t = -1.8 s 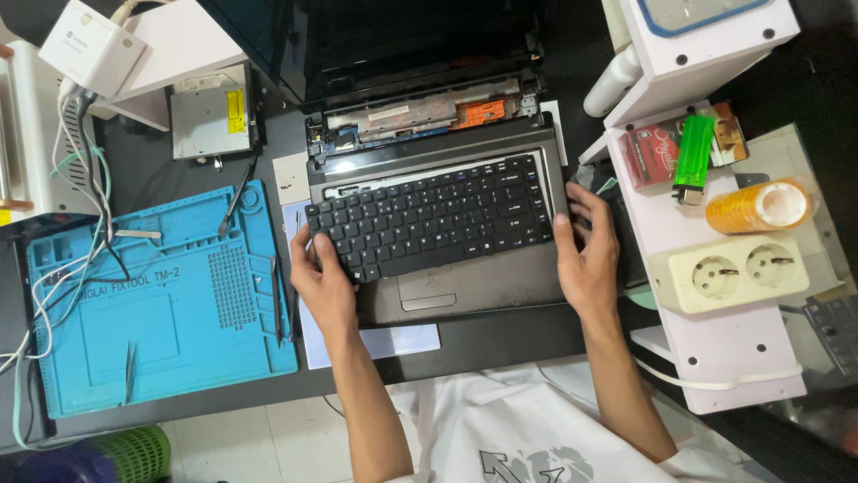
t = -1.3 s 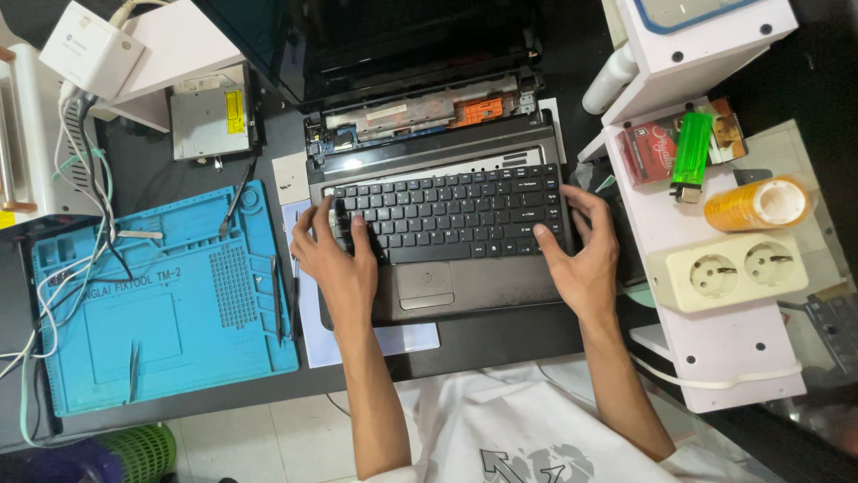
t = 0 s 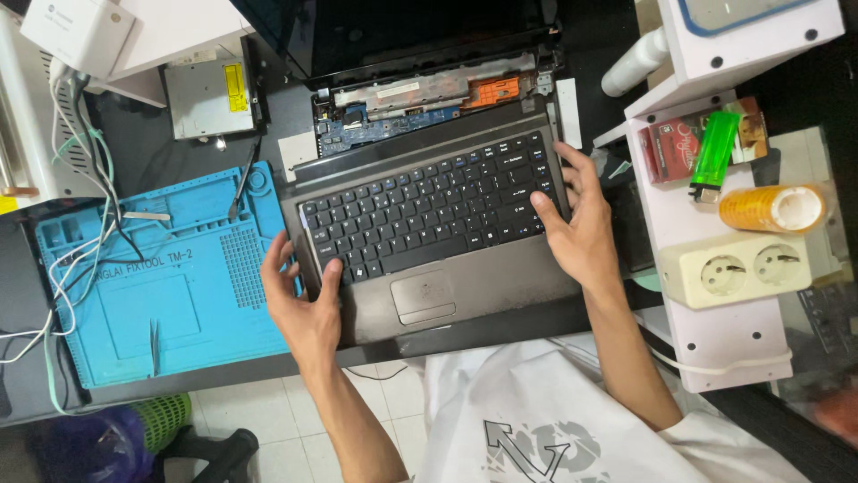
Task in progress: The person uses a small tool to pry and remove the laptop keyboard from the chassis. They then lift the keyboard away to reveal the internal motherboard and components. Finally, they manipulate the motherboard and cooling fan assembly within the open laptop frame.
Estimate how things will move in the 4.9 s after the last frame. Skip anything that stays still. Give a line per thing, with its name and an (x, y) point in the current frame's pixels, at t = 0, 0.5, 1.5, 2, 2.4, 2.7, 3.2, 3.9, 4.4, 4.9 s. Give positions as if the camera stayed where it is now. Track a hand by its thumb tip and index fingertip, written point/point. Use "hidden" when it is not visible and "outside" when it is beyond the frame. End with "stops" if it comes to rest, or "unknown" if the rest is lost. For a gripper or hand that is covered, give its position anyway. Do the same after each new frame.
black laptop keyboard: (429, 207) (241, 249) (211, 276) (217, 261) stops
gray laptop palm rest cover: (434, 258) (293, 267) (256, 277) (252, 266) (256, 256) stops
left hand: (339, 264)/(281, 237) (224, 363)/(201, 355) (242, 380)/(223, 380) (254, 364)/(216, 370) (363, 236)/(325, 221) (378, 238)/(339, 224) (376, 238)/(338, 225) (391, 240)/(350, 224) (391, 241)/(346, 225) (379, 242)/(343, 220)
right hand: (532, 196)/(556, 143) (280, 171)/(247, 118) (217, 193)/(178, 183) (434, 209)/(428, 181) (515, 250)/(519, 218) (536, 240)/(531, 210) (511, 300)/(525, 280) (533, 286)/(556, 255) (560, 233)/(605, 204) (558, 252)/(590, 224)

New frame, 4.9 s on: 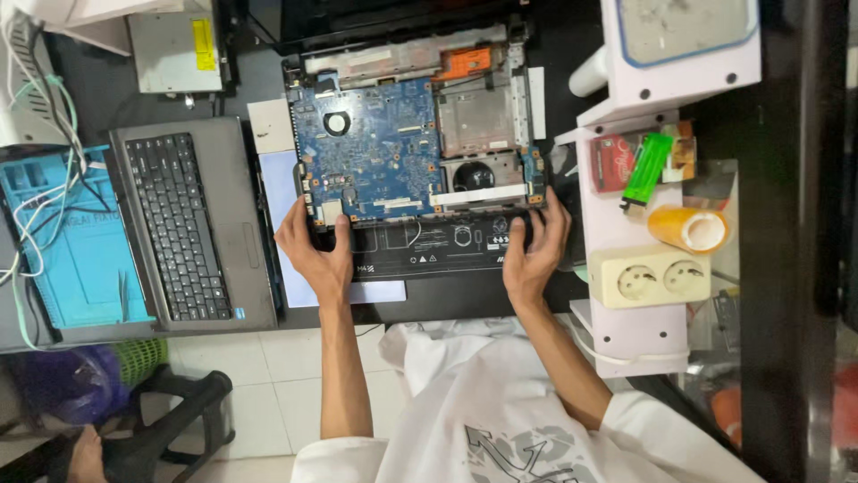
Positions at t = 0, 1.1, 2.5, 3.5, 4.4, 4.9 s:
left hand: (342, 222)/(303, 202) (326, 218)/(303, 208) (366, 201)/(352, 189) (307, 217)/(287, 209) (407, 236)/(398, 228) (412, 228)/(394, 205)
right hand: (518, 224)/(548, 195) (528, 191)/(540, 182) (429, 201)/(434, 192) (521, 178)/(549, 152) (452, 213)/(448, 203) (431, 214)/(446, 202)

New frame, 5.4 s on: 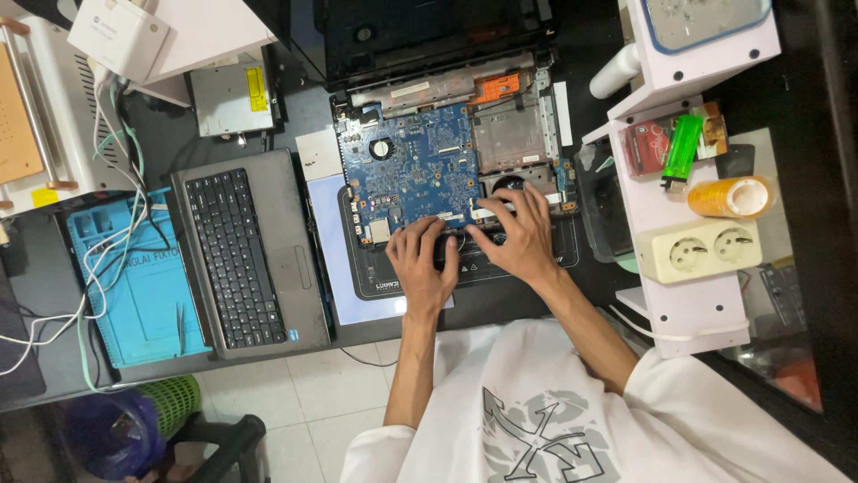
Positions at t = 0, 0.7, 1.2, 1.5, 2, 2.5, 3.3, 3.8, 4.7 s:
small black screwdriver: (315, 241) (315, 241) (315, 241) (315, 241) (313, 231) (307, 217) (430, 177) (474, 110) (462, 54)
left hand: (452, 239)/(442, 222) (360, 248)/(345, 236) (353, 262)/(322, 247) (317, 253)/(304, 245) (315, 253)/(310, 250) (307, 234)/(299, 239) (397, 202)/(393, 197) (443, 125)/(437, 119) (422, 71)/(411, 75)
right hand: (471, 228)/(481, 201) (479, 221)/(481, 203) (478, 219)/(480, 204) (475, 220)/(477, 205) (477, 222)/(478, 206) (478, 221)/(479, 207) (484, 195)/(484, 183) (502, 137)/(506, 117) (476, 155)/(491, 115)

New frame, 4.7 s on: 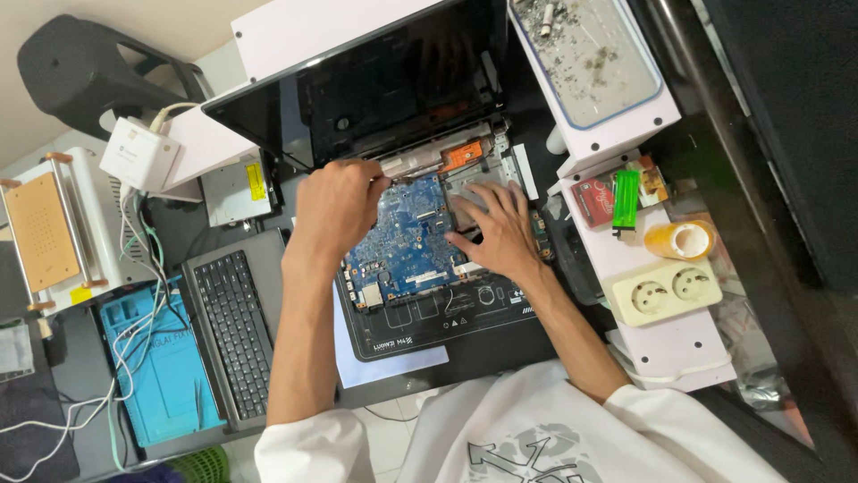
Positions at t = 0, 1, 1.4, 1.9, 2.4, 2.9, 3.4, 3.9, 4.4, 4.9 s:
small black screwdriver: (397, 176) (299, 275) (300, 246) (296, 234) (301, 226) (300, 223) (301, 218) (301, 218) (303, 207) (308, 202)
left hand: (383, 179)/(375, 182) (317, 297)/(334, 291) (290, 271)/(291, 273) (279, 243)/(269, 251) (281, 235)/(272, 245) (282, 229)/(272, 231) (283, 224)/(271, 222) (284, 222)/(272, 221) (282, 202)/(275, 198) (293, 194)/(287, 186)
right hand: (448, 236)/(458, 200) (438, 235)/(444, 211) stops

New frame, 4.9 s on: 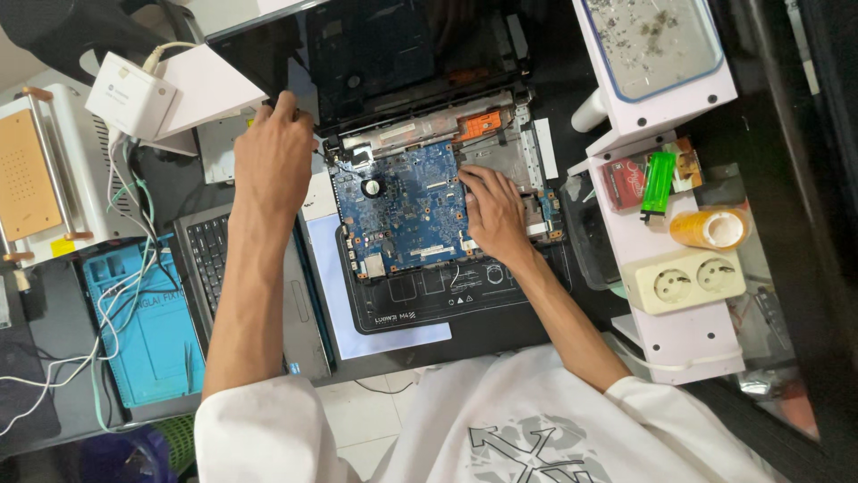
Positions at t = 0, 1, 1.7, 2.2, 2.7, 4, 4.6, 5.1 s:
small black screwdriver: (326, 154) (328, 158) (323, 160) (321, 160) (322, 162) (319, 175) (325, 218) (325, 209)
left hand: (307, 145)/(301, 135) (292, 148)/(304, 132) (308, 156)/(294, 137) (305, 146)/(290, 144) (303, 147)/(295, 141) (292, 174)/(277, 177) (310, 234)/(310, 236) (305, 240)/(305, 243)
right hand: (472, 197)/(461, 173) (471, 196)/(460, 174) (473, 198)/(464, 175) (467, 201)/(463, 180) (469, 200)/(463, 179) (471, 200)/(468, 179) (457, 213)/(459, 186) (457, 210)/(460, 185)

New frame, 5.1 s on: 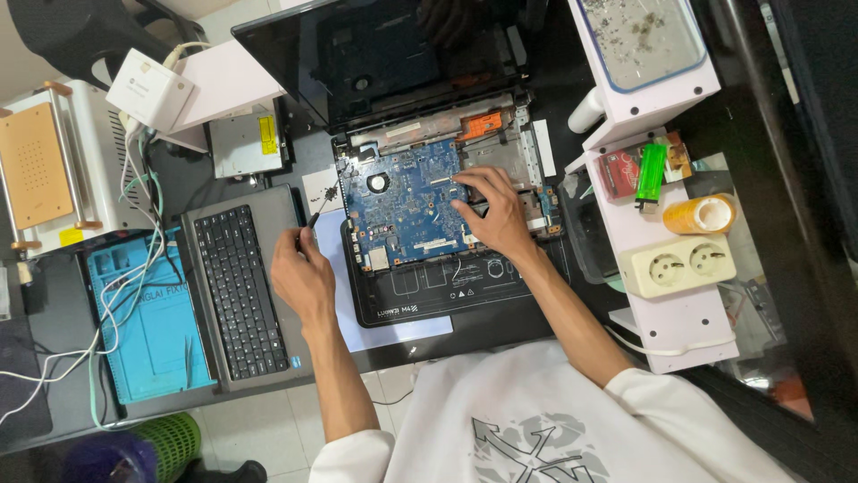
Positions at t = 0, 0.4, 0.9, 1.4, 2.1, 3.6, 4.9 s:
small black screwdriver: (324, 201) (324, 204) (327, 203) (379, 214) (405, 216) (337, 234) hidden
left hand: (304, 231)/(303, 235) (305, 234)/(307, 240) (306, 231)/(306, 235) (342, 234)/(344, 236) (368, 238)/(371, 240) (334, 254)/(320, 259) (358, 154)/(356, 151)
right hand: (453, 205)/(456, 180) (452, 205)/(457, 179) (452, 203)/(458, 180) (450, 209)/(456, 182) (457, 200)/(456, 192) (453, 202)/(472, 159) (455, 199)/(465, 159)

